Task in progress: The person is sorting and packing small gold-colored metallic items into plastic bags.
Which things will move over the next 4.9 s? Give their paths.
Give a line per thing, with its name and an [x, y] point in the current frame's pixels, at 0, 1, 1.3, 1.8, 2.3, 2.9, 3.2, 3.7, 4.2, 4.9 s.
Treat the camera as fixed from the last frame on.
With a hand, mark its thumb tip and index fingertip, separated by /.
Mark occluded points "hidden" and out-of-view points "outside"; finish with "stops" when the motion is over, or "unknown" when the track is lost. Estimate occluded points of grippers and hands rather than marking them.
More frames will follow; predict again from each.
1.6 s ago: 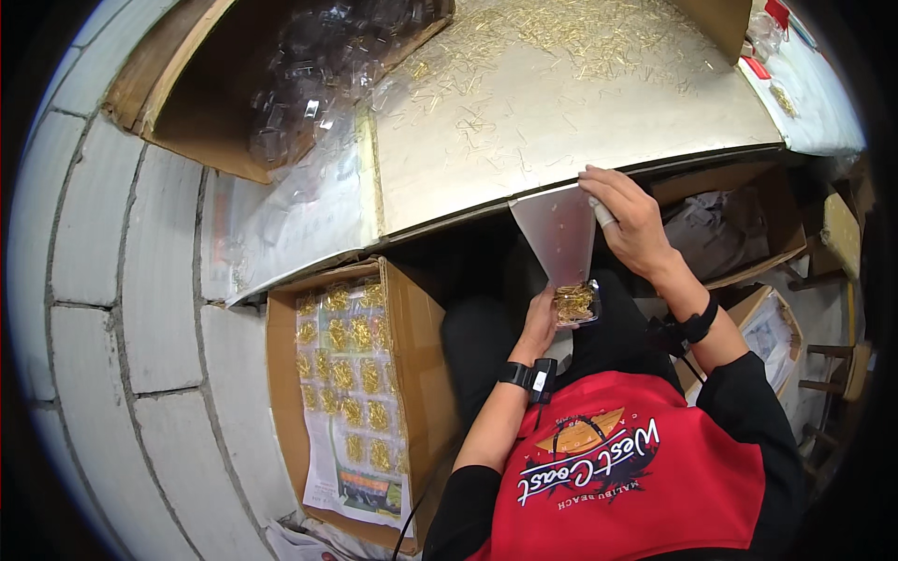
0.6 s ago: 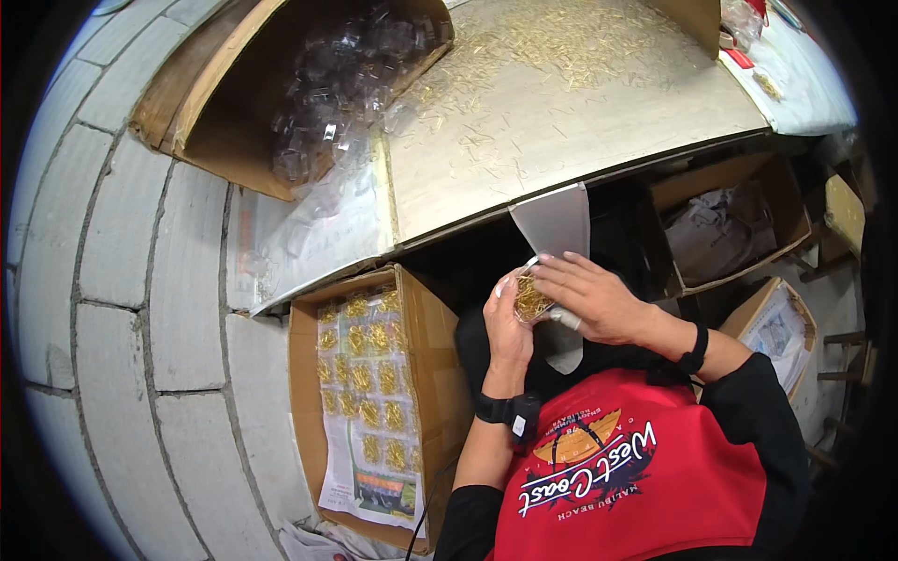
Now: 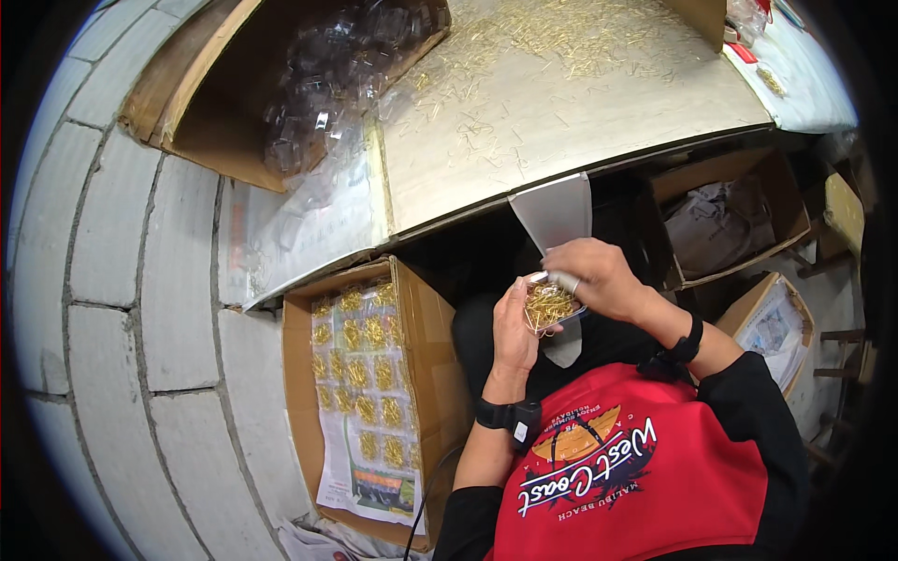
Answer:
clear plastic box of gold clips: [551, 303] [545, 308] [541, 306] [532, 297] [530, 296] [525, 304] [529, 309] [506, 308] [470, 323] [316, 415]
left hand: [525, 283]/[544, 276] [511, 285]/[533, 274] [514, 289]/[538, 277] [505, 295]/[517, 278] [490, 296]/[512, 278] [502, 292]/[513, 285] [499, 292]/[514, 285] [475, 305]/[488, 294] [431, 330]/[455, 312] [294, 419]/[303, 410]
right hand: [558, 279]/[547, 269] [549, 321]/[527, 289] [555, 303]/[531, 280] [559, 332]/[523, 311] [549, 336]/[521, 320] [557, 324]/[525, 299] [542, 328]/[516, 299] [549, 315]/[522, 286] [504, 370]/[455, 351] [505, 336]/[466, 326]

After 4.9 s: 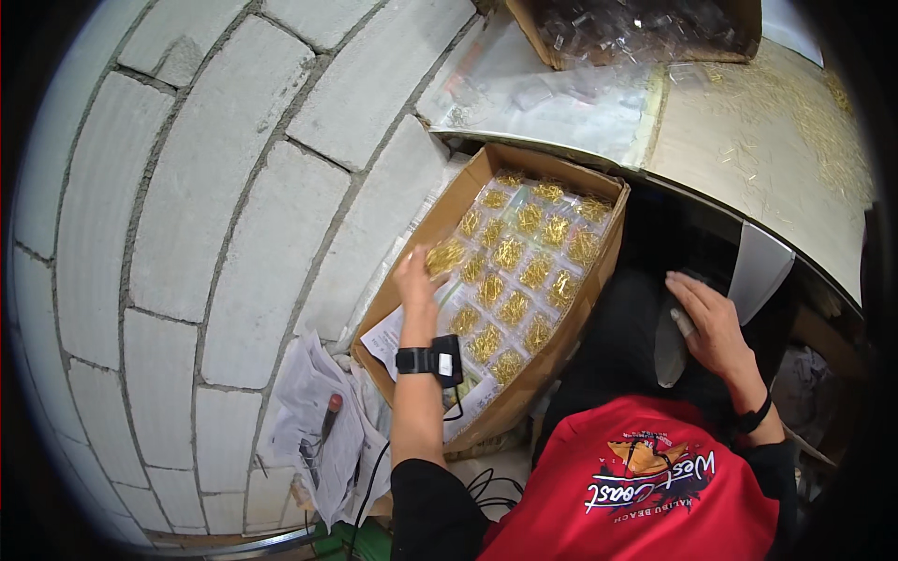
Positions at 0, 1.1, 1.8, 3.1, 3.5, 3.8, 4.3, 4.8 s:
clear plastic box: hidden [535, 95] [658, 116] [654, 226] [658, 269] [672, 286] [692, 324] [713, 338]
left hand: [423, 246]/[434, 245] [531, 118]/[520, 108] [666, 125]/[648, 115] [636, 203]/[639, 199] [654, 245]/[648, 244] [668, 265]/[667, 255] [692, 300]/[694, 297] [708, 300]/[721, 311]
right hand: [684, 317]/[676, 284] [707, 317]/[703, 292] [734, 216]/[734, 187] [672, 156]/[665, 140] [705, 127]/[703, 105] [752, 153]/[755, 128] [760, 146]/[779, 136] [765, 267]/[771, 226]

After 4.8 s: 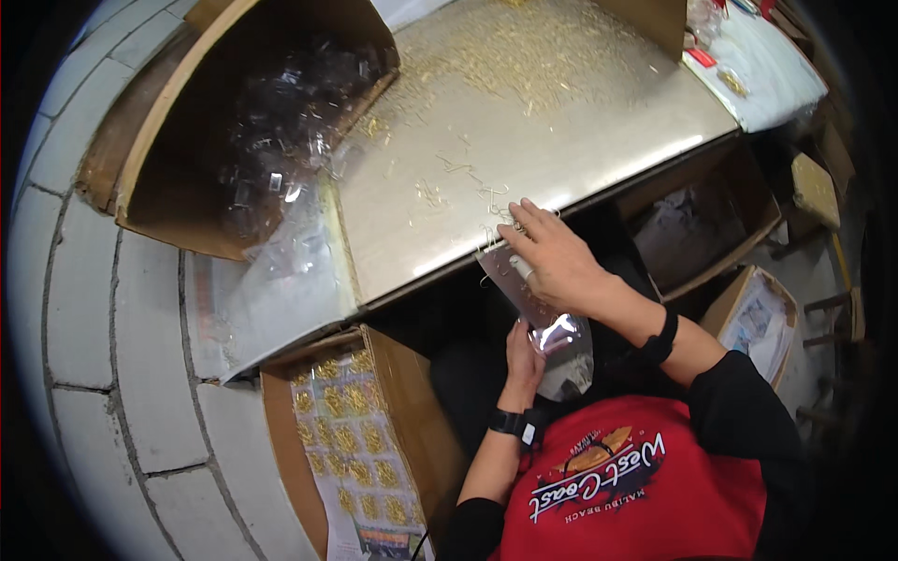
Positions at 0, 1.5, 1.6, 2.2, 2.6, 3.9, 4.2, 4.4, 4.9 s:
clear plastic box: [557, 334] [549, 336] [548, 336] [549, 336] [563, 331] [553, 357] [543, 354] [549, 341] [549, 336]
clear plastic box with a few gold clips: [373, 128] [373, 128] [373, 128] [401, 175] [397, 169] stops
left hand: [523, 317]/[544, 308] [518, 320]/[536, 318] [517, 320]/[535, 317] [519, 324]/[538, 319] [534, 313]/[554, 310] [532, 341]/[546, 336] [507, 324]/[537, 319] [513, 321]/[538, 311] [515, 324]/[536, 316]
right hand: [536, 263]/[509, 224] [467, 196]/[465, 157] [460, 203]/[459, 160] [418, 156]/[427, 154] [479, 227]/[460, 198] [577, 340]/[557, 323] [564, 365]/[535, 338] [559, 359]/[534, 324] [574, 313]/[558, 282]

